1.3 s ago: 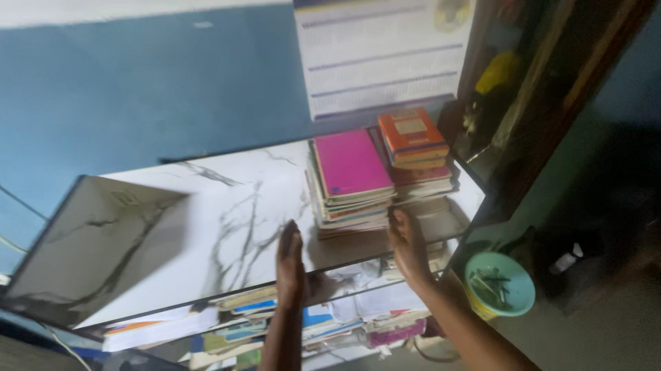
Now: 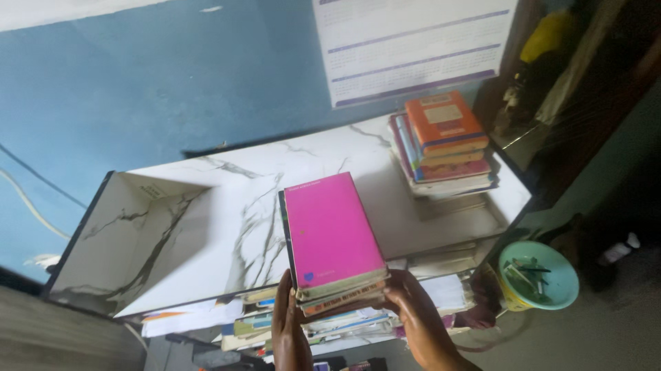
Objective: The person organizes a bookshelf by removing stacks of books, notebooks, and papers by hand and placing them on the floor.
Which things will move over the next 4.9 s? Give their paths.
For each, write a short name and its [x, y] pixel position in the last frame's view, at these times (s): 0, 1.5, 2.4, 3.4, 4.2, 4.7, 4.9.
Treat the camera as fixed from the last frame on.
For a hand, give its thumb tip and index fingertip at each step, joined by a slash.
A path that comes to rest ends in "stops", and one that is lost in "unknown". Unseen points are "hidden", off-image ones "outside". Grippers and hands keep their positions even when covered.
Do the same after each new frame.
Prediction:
book stack with pink top cover: [333, 237] outside outside [392, 336] [389, 360] stops
left hand: [288, 288]/[289, 270] outside outside [392, 353]/[380, 354] outside outside/[381, 364] [393, 370]/[388, 340]
right hand: [393, 295]/[382, 285] outside/[410, 342] outside [405, 354]/[407, 333] outside outside/[375, 367] [416, 345]/[410, 312]

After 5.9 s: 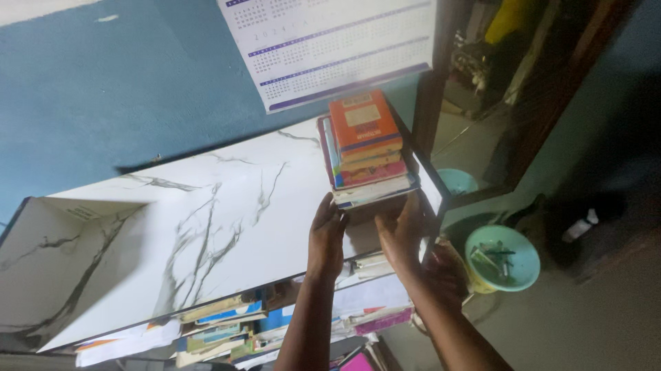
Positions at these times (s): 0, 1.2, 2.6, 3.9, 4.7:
book stack with orange top cover: [366, 142] [350, 164] [366, 301] outside [395, 339]
left hand: [344, 215]/[337, 193] [306, 207]/[330, 201] outside/[313, 350] outside [400, 344]/[394, 339]
right hand: [378, 215]/[412, 185] [398, 191]/[387, 173] [409, 352]/[395, 315] outside [426, 322]/[432, 317]

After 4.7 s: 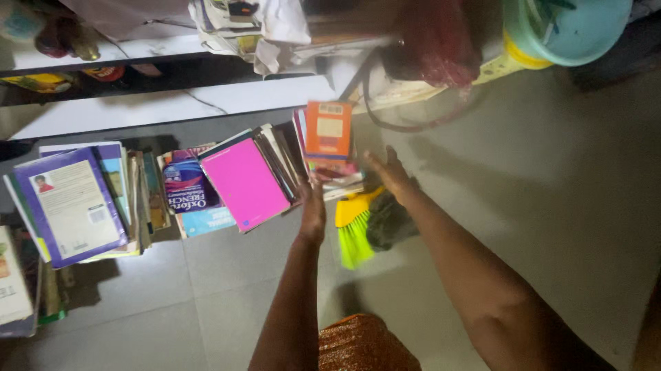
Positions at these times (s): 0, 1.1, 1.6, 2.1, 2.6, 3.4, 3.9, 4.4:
left hand: [317, 185]/[308, 173] outside/[108, 322] unknown
right hand: [375, 157]/[385, 153] [248, 317]/[241, 291] unknown

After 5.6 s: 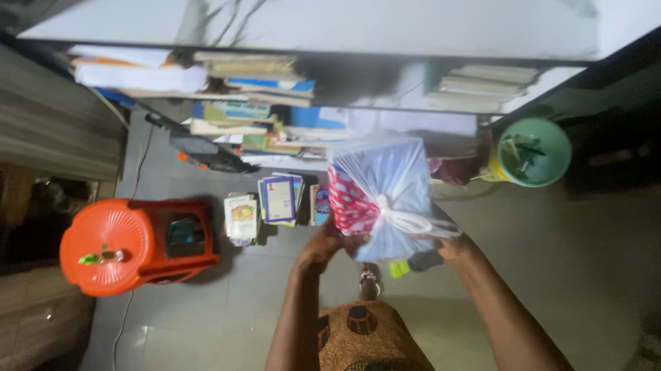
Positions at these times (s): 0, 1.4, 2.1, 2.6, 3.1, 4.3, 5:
knotted white and red plastic bag bundle: [382, 201] [265, 194] [254, 203] stops
book stack with dark green top cover: [480, 88] [480, 88] [480, 88] [480, 88] [480, 88] [480, 88] [446, 113]
left hand: [359, 253]/[348, 200] [247, 240]/[251, 237] [229, 253]/[235, 248] [138, 287]/[156, 267] [152, 269]/[170, 242] [348, 121]/[357, 108] [403, 131]/[407, 101]
right hand: [410, 221]/[403, 210] [277, 201]/[278, 198] [251, 211]/[254, 207] [231, 247]/[240, 230] [418, 239]/[406, 217] [447, 135]/[473, 116] [460, 143]/[501, 114]

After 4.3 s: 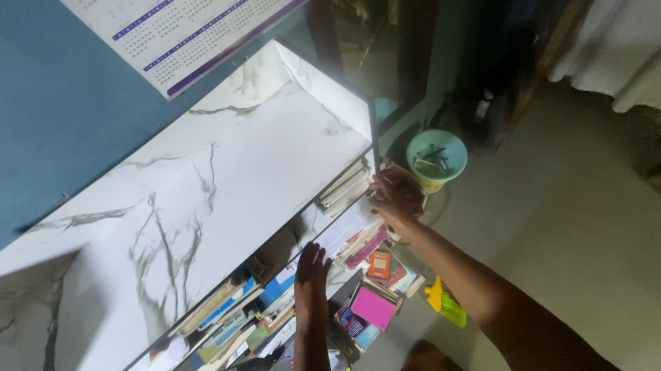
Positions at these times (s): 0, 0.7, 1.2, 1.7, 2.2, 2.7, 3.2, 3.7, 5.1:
book stack with dark green top cover: [344, 189] [359, 191] [358, 186] [356, 192] [345, 196] [345, 202] [344, 201] [349, 199] [353, 217]
left hand: [310, 260]/[310, 245] [347, 222]/[333, 205] [349, 228]/[334, 210] [335, 214]/[331, 210] [339, 212]/[344, 216] [342, 211]/[339, 215] [343, 219]/[347, 219] [345, 224]/[342, 215] [324, 263]/[339, 253]
right hand: [371, 202]/[374, 179] [382, 200]/[385, 167] [381, 197]/[382, 160] [376, 197]/[379, 165] [381, 209]/[378, 180] [388, 193]/[381, 176] [391, 192]/[384, 170] [395, 187]/[385, 168] [394, 183]/[396, 175]

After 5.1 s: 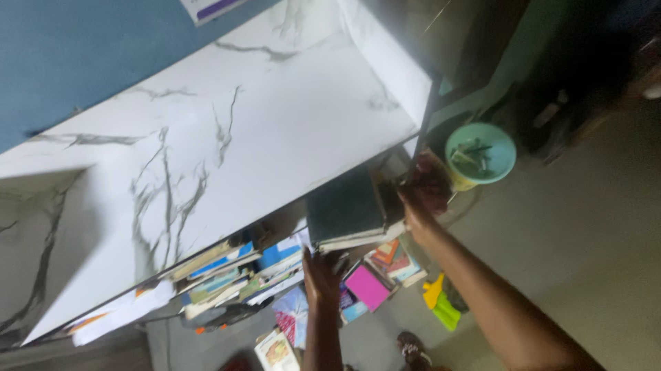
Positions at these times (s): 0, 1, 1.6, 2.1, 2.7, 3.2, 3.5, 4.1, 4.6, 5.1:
book stack with dark green top cover: [347, 211] [361, 208] [382, 289] [387, 354] [381, 315] [345, 267] [352, 259] [354, 283] stops
left hand: [306, 254]/[325, 246] [341, 227]/[324, 215] [375, 322]/[344, 297] [371, 369]/[365, 369] [367, 324]/[370, 327] [345, 286]/[334, 287] [359, 295]/[352, 289] [343, 322]/[335, 312] outside [224, 337]/[207, 320]
right hand: [399, 185]/[404, 176] [391, 206]/[382, 178] [409, 300]/[395, 257] [395, 347]/[398, 329] [382, 305]/[385, 302] [358, 272]/[356, 252] [366, 273]/[357, 256] [364, 293]/[355, 280] [336, 304]/[326, 286] [274, 266]/[270, 247]

